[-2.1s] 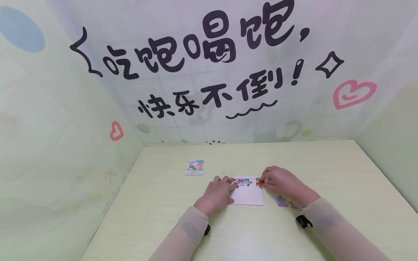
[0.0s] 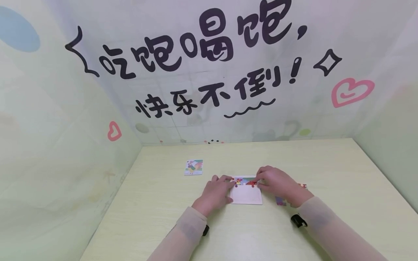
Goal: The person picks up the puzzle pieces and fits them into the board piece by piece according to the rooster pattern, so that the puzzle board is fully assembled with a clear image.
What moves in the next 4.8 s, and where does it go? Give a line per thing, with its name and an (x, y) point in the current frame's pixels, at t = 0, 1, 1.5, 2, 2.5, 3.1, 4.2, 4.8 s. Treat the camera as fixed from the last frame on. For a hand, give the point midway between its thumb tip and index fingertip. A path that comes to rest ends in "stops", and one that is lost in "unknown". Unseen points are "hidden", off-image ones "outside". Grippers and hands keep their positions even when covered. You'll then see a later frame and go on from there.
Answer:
blue, green and yellow edge puzzle piece: hidden (275, 186) (275, 186) (275, 187) (274, 185) (267, 183) (251, 186) (244, 188)
right hand: (259, 186) (277, 184) (277, 190) (279, 191) (278, 189) (271, 188) (255, 189) (248, 190)

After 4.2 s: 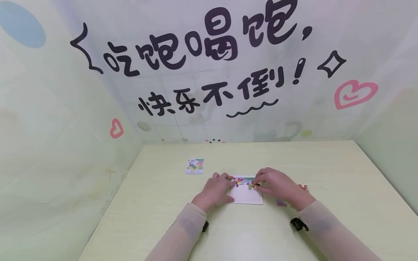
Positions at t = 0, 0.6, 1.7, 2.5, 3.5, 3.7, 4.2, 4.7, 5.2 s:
blue, green and yellow edge puzzle piece: (252, 186) (246, 187) (238, 188) stops
right hand: (256, 189) (249, 190) (241, 190) stops

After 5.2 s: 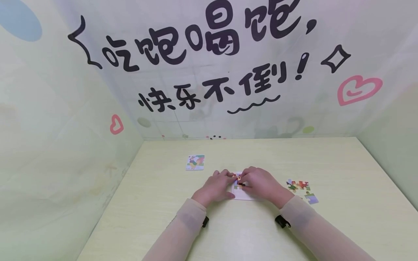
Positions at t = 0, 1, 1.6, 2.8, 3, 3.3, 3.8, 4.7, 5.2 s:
right hand: (242, 187) (240, 187) (240, 188) (261, 183) (264, 182) (268, 180) (277, 178) (287, 180) (290, 180)

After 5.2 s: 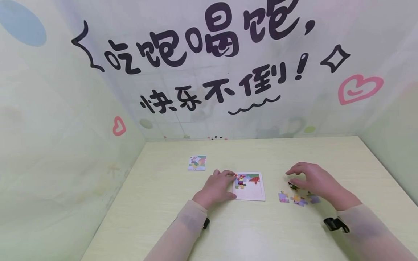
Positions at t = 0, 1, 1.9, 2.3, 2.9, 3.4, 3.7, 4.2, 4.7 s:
dark green center puzzle piece: (293, 186) (293, 186) (293, 185) (293, 185) (292, 184) (289, 183) (288, 182) (283, 181) (278, 182)
right hand: (291, 180) (296, 183) (297, 188) (295, 188) (295, 188) (293, 186) (292, 186) (287, 185) (283, 185)

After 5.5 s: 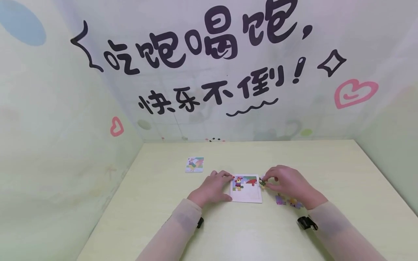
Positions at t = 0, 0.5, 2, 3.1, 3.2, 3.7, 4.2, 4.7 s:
dark green center puzzle piece: (263, 183) (257, 184) (245, 187) stops
right hand: (267, 185) (261, 185) (249, 190) (247, 190) (247, 190) (248, 190) (254, 189) (265, 189)

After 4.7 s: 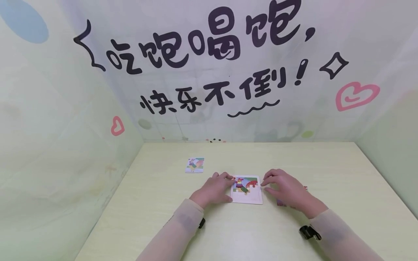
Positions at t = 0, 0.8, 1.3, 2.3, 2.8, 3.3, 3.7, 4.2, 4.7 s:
right hand: (266, 190) (280, 186) (287, 185) (294, 185) (302, 187) (307, 190) stops

